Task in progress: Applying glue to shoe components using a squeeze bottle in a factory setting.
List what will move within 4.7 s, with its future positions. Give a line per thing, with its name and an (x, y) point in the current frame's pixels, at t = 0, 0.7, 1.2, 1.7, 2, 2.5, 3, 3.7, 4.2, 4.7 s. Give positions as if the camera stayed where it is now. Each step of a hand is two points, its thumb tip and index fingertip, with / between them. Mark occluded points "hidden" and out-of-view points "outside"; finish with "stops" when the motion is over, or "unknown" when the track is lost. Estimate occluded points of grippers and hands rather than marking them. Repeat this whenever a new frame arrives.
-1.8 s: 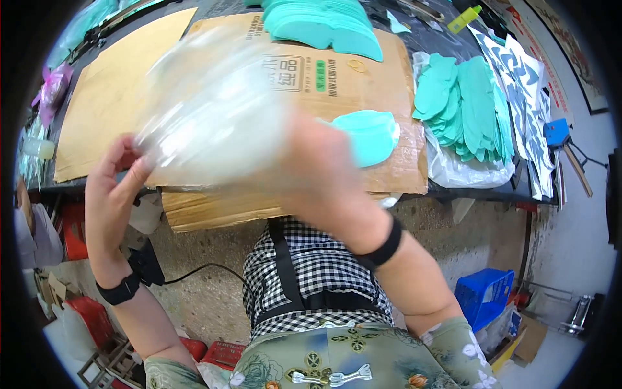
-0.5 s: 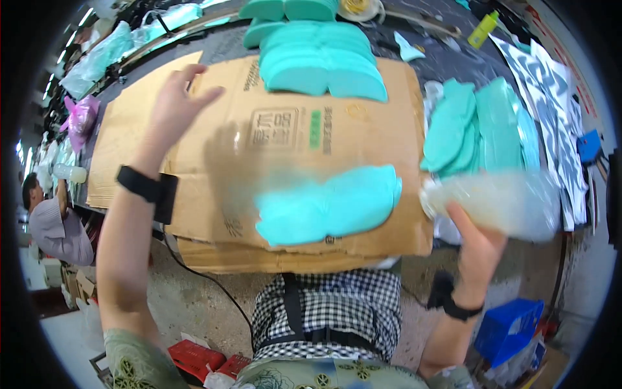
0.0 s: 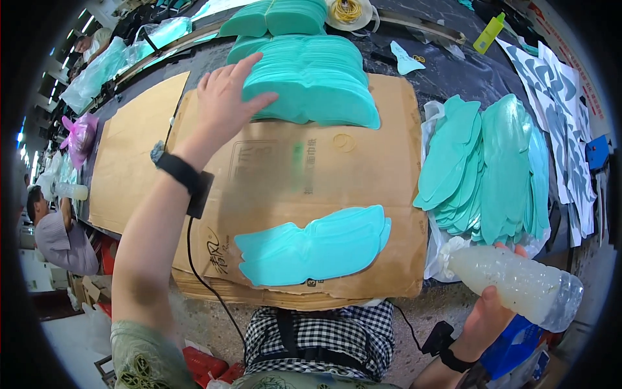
translucent plastic glue bottle: (515, 283) (450, 264) (252, 264) (357, 265) (311, 261) (471, 190) (500, 241) (501, 286) (467, 284) (429, 220)
teal wing-shaped shoe piece: (311, 105) (313, 248) (257, 275) (257, 275) (257, 275) (257, 275) (310, 263) (282, 265) (306, 251) (307, 248)
left hand: (272, 95)/(258, 52) (283, 251)/(277, 243) (231, 254)/(224, 236) (191, 256)/(182, 238) (179, 264)/(168, 249) (277, 270)/(268, 247) (287, 252)/(283, 222) (279, 192)/(260, 157) (255, 268)/(252, 257) (255, 276)/(258, 266)
right hand: (490, 288)/(521, 253) (375, 262)/(407, 227) (273, 270)/(266, 242) (303, 275)/(301, 252) (257, 280)/(245, 260) (416, 215)/(435, 196) (446, 239)/(463, 221) (469, 281)/(509, 252) (411, 280)/(458, 238) (360, 245)/(374, 221)

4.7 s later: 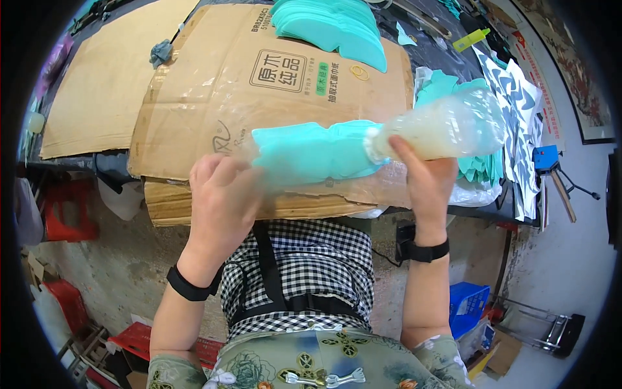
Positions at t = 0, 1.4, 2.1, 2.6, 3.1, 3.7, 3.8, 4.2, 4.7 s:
translucent plastic glue bottle: (442, 126) (417, 115) (478, 213) (414, 193) (413, 121) (450, 152) (422, 128) (380, 131) (408, 163)
teal wing-shaped shoe piece: hidden (351, 38) (349, 38) outside (275, 64) (338, 149) (320, 153) stops
left hand: (254, 189)/(263, 174) (142, 61)/(137, 55) (289, 24)/outside (118, 20)/outside unknown
right hand: (381, 147)/(395, 127) (359, 146)/(374, 121) (461, 216)/(477, 193) (360, 182)/(383, 139) (374, 142)/(388, 115) (392, 161)/(414, 138) (363, 156)/(379, 135) (350, 153)/(369, 129) (391, 167)/(411, 140)

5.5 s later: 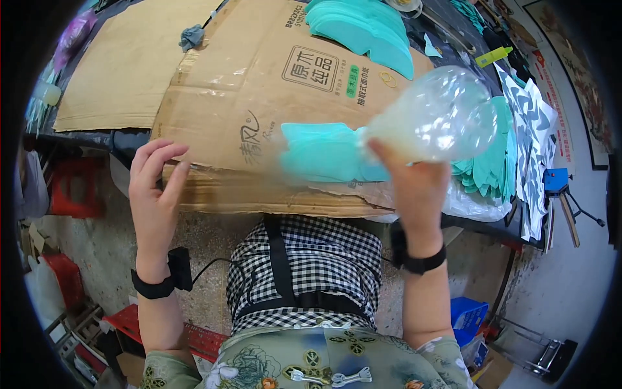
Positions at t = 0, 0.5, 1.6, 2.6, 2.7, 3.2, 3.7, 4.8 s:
translucent plastic glue bottle: (434, 118) (478, 139) (496, 207) (455, 159) (375, 135) (230, 147) (392, 116) (482, 221)
teal wing-shaped shoe piece: (345, 153) (356, 153) (350, 150) (317, 163) stops
teal wing-shaped shoe piece: hidden hidden hidden hidden hidden hidden (380, 41) (363, 43)
left hand: (187, 162)/(184, 150) (289, 172)/(297, 149) (306, 160)/(330, 151) (252, 162)/(261, 141) (244, 158)/(251, 137) (180, 92)/(182, 78) (229, 23)/(228, 16) (336, 27)/outside
right hand: (357, 149)/(373, 119) (426, 149)/(435, 138) (470, 194)/(495, 175) (398, 159)/(409, 139) (337, 167)/(342, 136) (282, 169)/(275, 120) (351, 152)/(362, 117) (467, 216)/(484, 204)

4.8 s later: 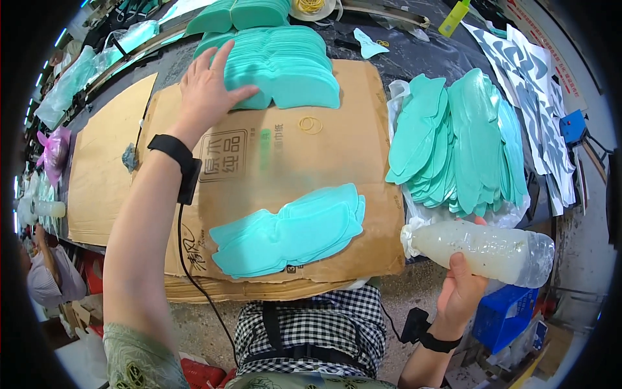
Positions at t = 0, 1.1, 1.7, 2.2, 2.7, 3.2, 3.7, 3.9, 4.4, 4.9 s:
translucent plastic glue bottle: (481, 251) (391, 163) (262, 167) (419, 169) (274, 175) (456, 228) (449, 232) (474, 239) (355, 194) (183, 241)
teal wing-shaped shoe piece: (275, 90) (279, 239) (279, 239) (279, 239) (279, 239) (281, 238) (275, 254) (252, 249) (266, 247) (295, 236)
left hand: (250, 83)/(232, 37) (225, 256)/(218, 243) (188, 266)/(182, 255) (181, 259)/(175, 250) (171, 266)/(164, 255) (237, 258)/(228, 235) (212, 251)/(209, 243) (184, 236)/(179, 235) (226, 243)/(217, 232) outside
right hand: (457, 253)/(484, 223) (319, 219)/(336, 183) (236, 236)/(232, 199) (355, 208)/(374, 183) (265, 241)/(258, 205) (454, 229)/(451, 204) (457, 243)/(447, 206) (484, 256)/(475, 206) (291, 247)/(305, 208) (240, 260)/(230, 228)

